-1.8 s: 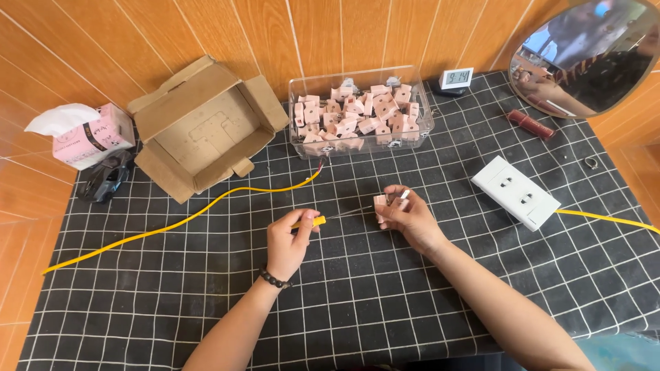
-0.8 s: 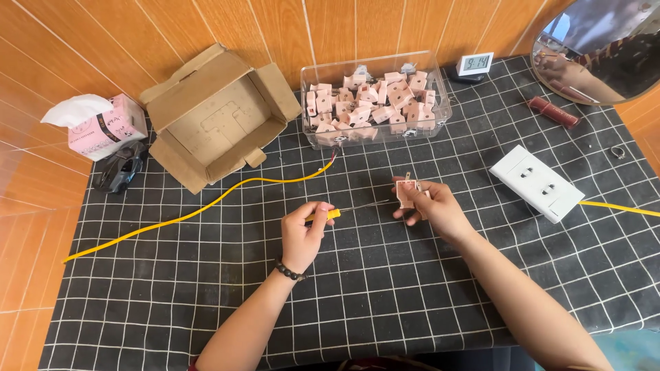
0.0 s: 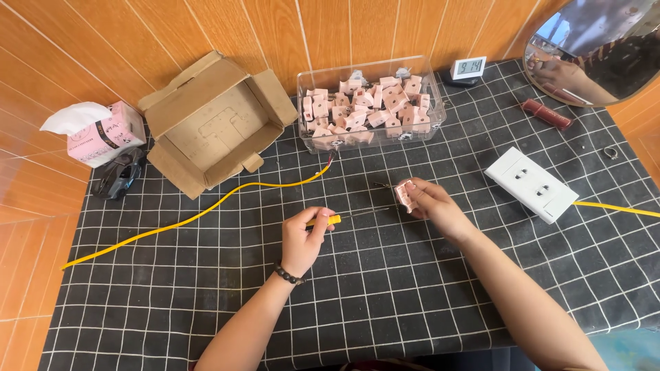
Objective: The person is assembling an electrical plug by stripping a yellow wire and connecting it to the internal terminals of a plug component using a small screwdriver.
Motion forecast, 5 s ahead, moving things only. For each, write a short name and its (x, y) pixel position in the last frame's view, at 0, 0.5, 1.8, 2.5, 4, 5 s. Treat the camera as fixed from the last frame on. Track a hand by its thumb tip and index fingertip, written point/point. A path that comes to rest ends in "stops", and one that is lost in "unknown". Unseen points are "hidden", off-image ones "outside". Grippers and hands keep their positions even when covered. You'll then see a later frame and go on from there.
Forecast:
yellow-handled screwdriver: (339, 218) (340, 220) (347, 214) (349, 216) (351, 220) (353, 221)
pink plug shell half: (403, 198) (417, 208) hidden (438, 179) stops
pink plug shell half: (406, 190) (426, 182) (411, 199) hidden (440, 175) (436, 175)
left hand: (326, 210)/(333, 210) (327, 211)/(334, 212) (340, 219)/(347, 209) (341, 218)/(347, 210) (342, 222)/(349, 214) (342, 222)/(350, 216)
right hand: (408, 183)/(398, 198) (426, 173)/(414, 182) (415, 186)/(399, 200) (464, 176)/(464, 145) (435, 189)/(441, 165) (429, 196)/(436, 162)

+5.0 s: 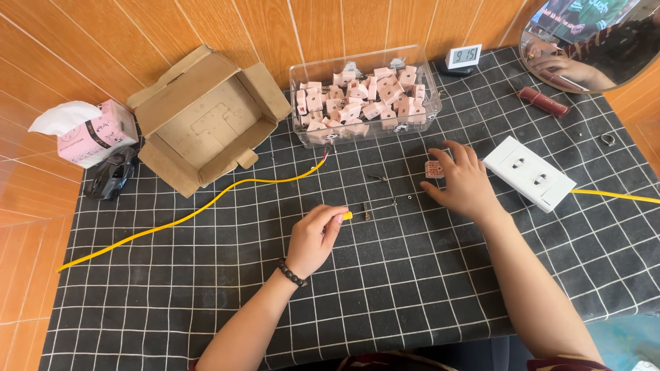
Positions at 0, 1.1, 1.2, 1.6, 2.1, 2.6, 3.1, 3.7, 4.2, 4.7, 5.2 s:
metal plug prong: (378, 177) (378, 177) (378, 177) (378, 177) (378, 177) (378, 177) (385, 182) (392, 188) (397, 183) (392, 183) (394, 189)
right hand: (427, 188)/(434, 154) (431, 172)/(437, 158) (432, 174)/(434, 158) (428, 184)/(442, 147) (437, 179)/(443, 144) (433, 180)/(441, 144) (396, 199)/(385, 186) (399, 192)/(396, 185) (401, 187)/(398, 182) (397, 192)/(400, 185) (395, 197)/(394, 185)

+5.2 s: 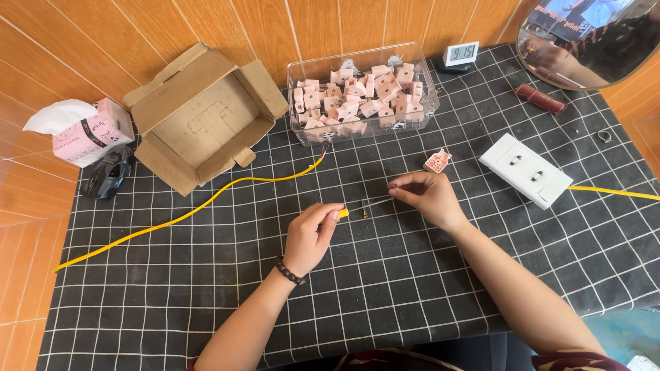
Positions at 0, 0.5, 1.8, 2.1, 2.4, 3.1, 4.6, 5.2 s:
yellow-handled screwdriver: (346, 212) (343, 212) (345, 211) (342, 214) (339, 215) (289, 194) (295, 195) (302, 197)
left hand: (336, 213)/(343, 207) (341, 216)/(341, 205) (341, 218)/(342, 199) (325, 207)/(337, 209) (324, 205)/(334, 211) (299, 192)/(292, 184) (303, 196)/(299, 187) (308, 200)/(303, 189)

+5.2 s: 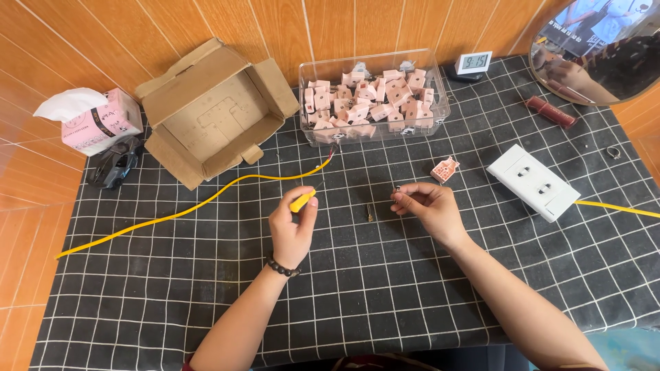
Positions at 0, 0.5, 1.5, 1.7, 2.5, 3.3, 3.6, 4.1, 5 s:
yellow-handled screwdriver: (308, 197) (317, 200) (316, 199) (318, 200) (322, 209) (317, 208) (317, 209) (340, 217) (334, 200)
left hand: (314, 200)/(310, 188) (325, 206)/(323, 192) (321, 204)/(319, 191) (325, 206)/(323, 191) (334, 212)/(335, 196) (323, 204)/(321, 196) (325, 206)/(324, 201) (342, 223)/(344, 209) (326, 211)/(324, 201)

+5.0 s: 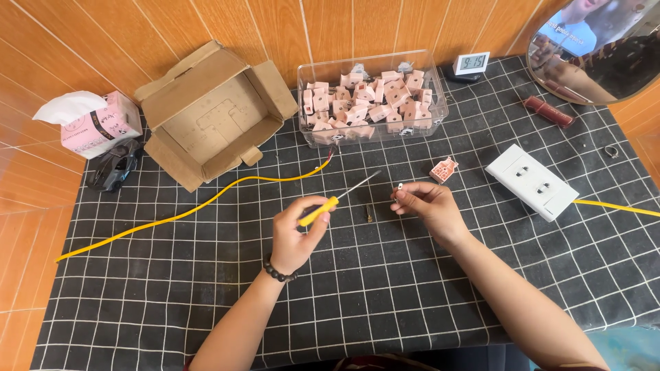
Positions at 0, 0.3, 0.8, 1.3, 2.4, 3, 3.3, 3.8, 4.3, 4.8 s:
yellow-handled screwdriver: (334, 201) (342, 211) (348, 210) (344, 212) (343, 217) (327, 201) (329, 201) (329, 202) (334, 207) (341, 209)
metal plug prong: (399, 190) (401, 190) (400, 191) (398, 194) (396, 196) (389, 209) (385, 215) stops
metal plug prong: (369, 214) (369, 214) (369, 214) (369, 214) (369, 214) (369, 214) (372, 213) (377, 210) (381, 208) (395, 195)
left hand: (325, 212)/(324, 201) (330, 217)/(340, 206) (336, 220)/(349, 215) (332, 209)/(337, 195) (331, 207)/(339, 213) (318, 196)/(324, 193) (319, 197)/(324, 193) (321, 198)/(326, 194) (326, 202)/(331, 200) (342, 213)/(341, 202)
right hand: (398, 194)/(396, 190) (403, 191)/(398, 188) (401, 194)/(398, 191) (396, 200)/(395, 196) (395, 201)/(393, 197) (392, 212)/(387, 210) (378, 220)/(370, 209) (376, 234)/(372, 234) (387, 209)/(381, 201) (396, 198)/(391, 190)

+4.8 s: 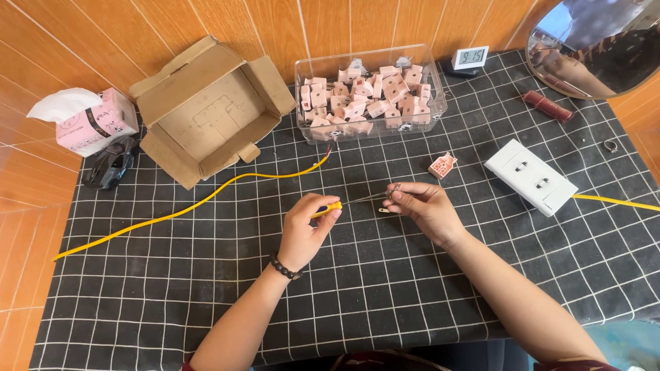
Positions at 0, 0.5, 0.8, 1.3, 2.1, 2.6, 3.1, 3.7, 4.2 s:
left hand: (340, 210)/(339, 198) (338, 211)/(343, 199) (335, 212)/(350, 208) (329, 206)/(337, 202) (327, 205)/(338, 205) (327, 205)/(337, 209) (332, 205)/(337, 203) (326, 208)/(326, 200) (332, 197)/(323, 186)

